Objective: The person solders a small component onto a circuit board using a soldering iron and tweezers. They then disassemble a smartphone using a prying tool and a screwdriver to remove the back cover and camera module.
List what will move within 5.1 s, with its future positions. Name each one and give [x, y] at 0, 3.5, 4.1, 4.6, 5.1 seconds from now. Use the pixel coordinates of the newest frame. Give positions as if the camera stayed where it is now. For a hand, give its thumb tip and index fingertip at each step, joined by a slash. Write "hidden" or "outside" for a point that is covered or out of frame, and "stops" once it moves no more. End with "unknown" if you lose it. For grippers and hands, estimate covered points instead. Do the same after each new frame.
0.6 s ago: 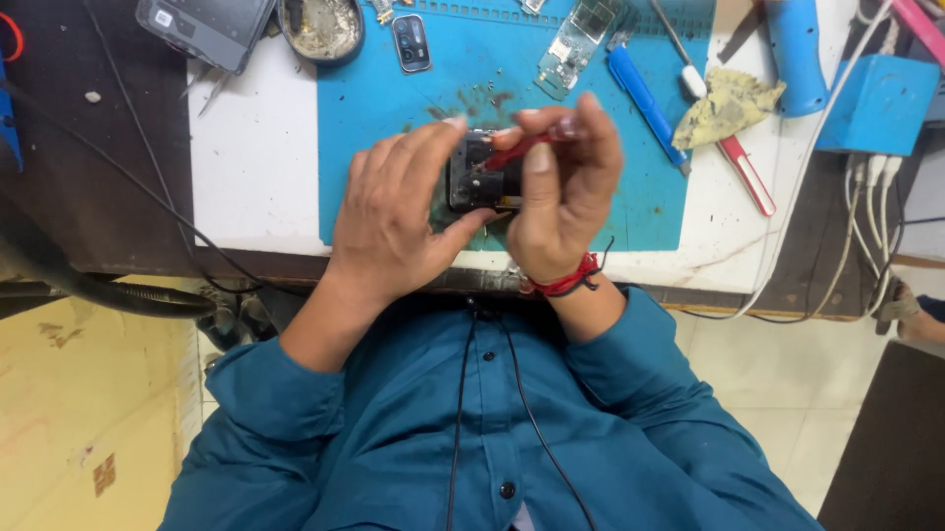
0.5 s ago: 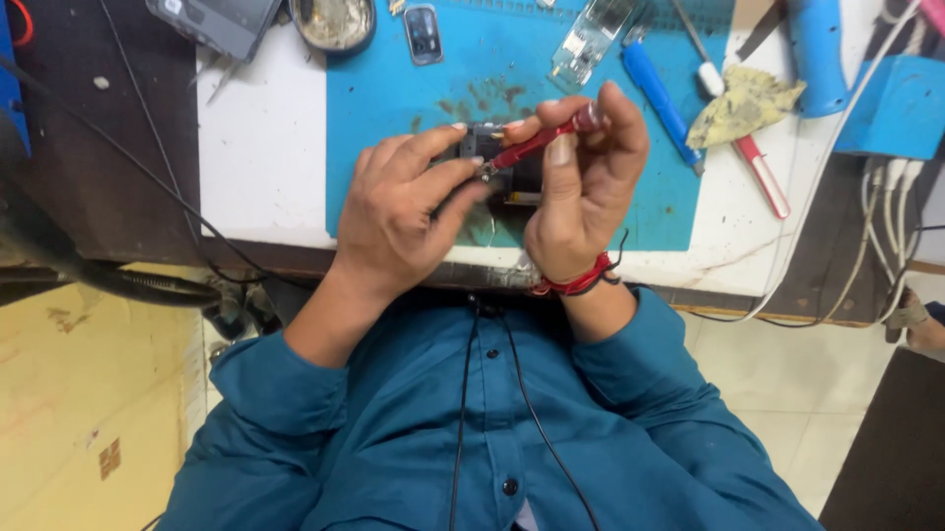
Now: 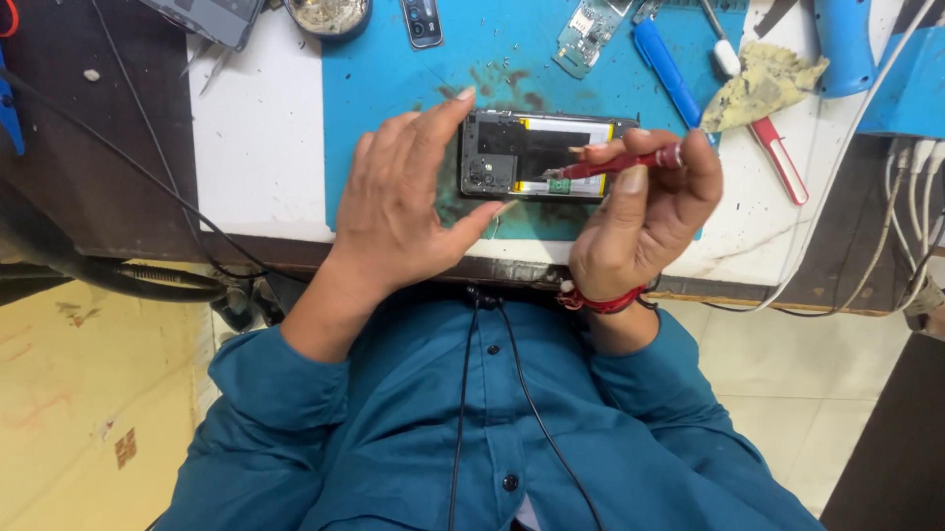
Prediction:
opened smartphone with exposed battery: [546, 155] [436, 158] [441, 160] [433, 154] [424, 115]
red precision screwdriver: [613, 164] hidden outside [554, 45] [578, 156]
left hand: [496, 208]/[462, 94] [426, 128]/[463, 88] [434, 132]/[472, 93] [379, 124]/[451, 82] [455, 118]/[453, 67]

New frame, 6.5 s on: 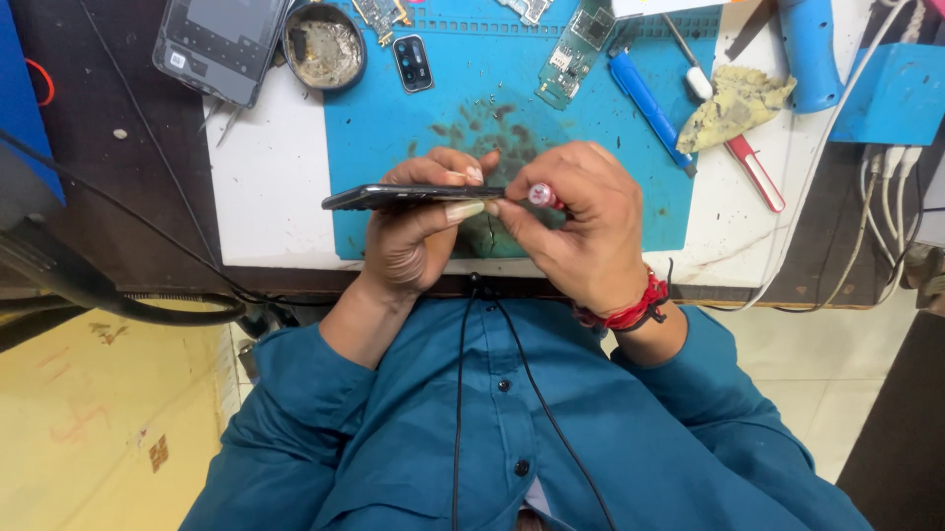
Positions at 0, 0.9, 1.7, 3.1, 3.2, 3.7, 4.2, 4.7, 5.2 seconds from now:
opened smartphone with exposed battery: [422, 195] [452, 116] [440, 123] [515, 90] [517, 83] [512, 72] [508, 76] [492, 67] [484, 64]
red precision screwdriver: [543, 196] [601, 151] [581, 142] [643, 71] [630, 73] [619, 72] [621, 71] [577, 104] [551, 132]
left hand: [462, 213]/[454, 189] [480, 122]/[472, 68] [472, 124]/[472, 95] [490, 116]/[505, 91] [488, 115]/[504, 94] [480, 106]/[496, 90] [481, 110]/[497, 93] [465, 102]/[475, 75] [458, 97]/[466, 69]
right hand: [502, 209]/[522, 198] [529, 138]/[560, 160] [523, 152]/[566, 156] [597, 58]/[611, 73] [585, 64]/[598, 78] [567, 65]/[579, 60] [573, 51]/[587, 66] [521, 96]/[540, 119] [506, 127]/[516, 150]

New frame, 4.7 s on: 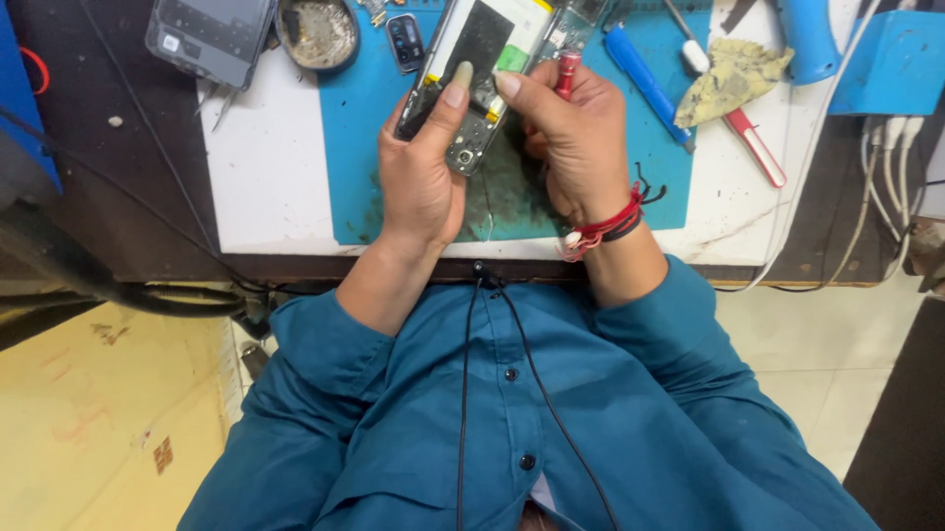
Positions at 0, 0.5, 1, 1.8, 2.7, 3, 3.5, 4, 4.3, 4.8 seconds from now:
opened smartphone with exposed battery: [477, 52] [468, 49] [457, 47] [473, 51] [438, 90] [354, 89] [273, 121] [462, 195] [456, 209] [466, 190]
red precision screwdriver: [564, 86] [538, 116] [520, 155] [543, 132] hidden hidden [484, 110] [661, 88] [607, 151] [563, 145]
left hand: [451, 88]/[462, 61] [444, 84]/[453, 55] [434, 76]/[436, 48] [407, 76]/[465, 45] [425, 137]/[450, 75] [352, 95]/[353, 26] [161, 171]/[226, 74] [376, 198]/[374, 131] [463, 254]/[416, 162] [487, 231]/[445, 143]
right hand: [508, 80]/[528, 103] [493, 112]/[504, 136] [468, 157]/[481, 150] [493, 140]/[492, 100] unknown

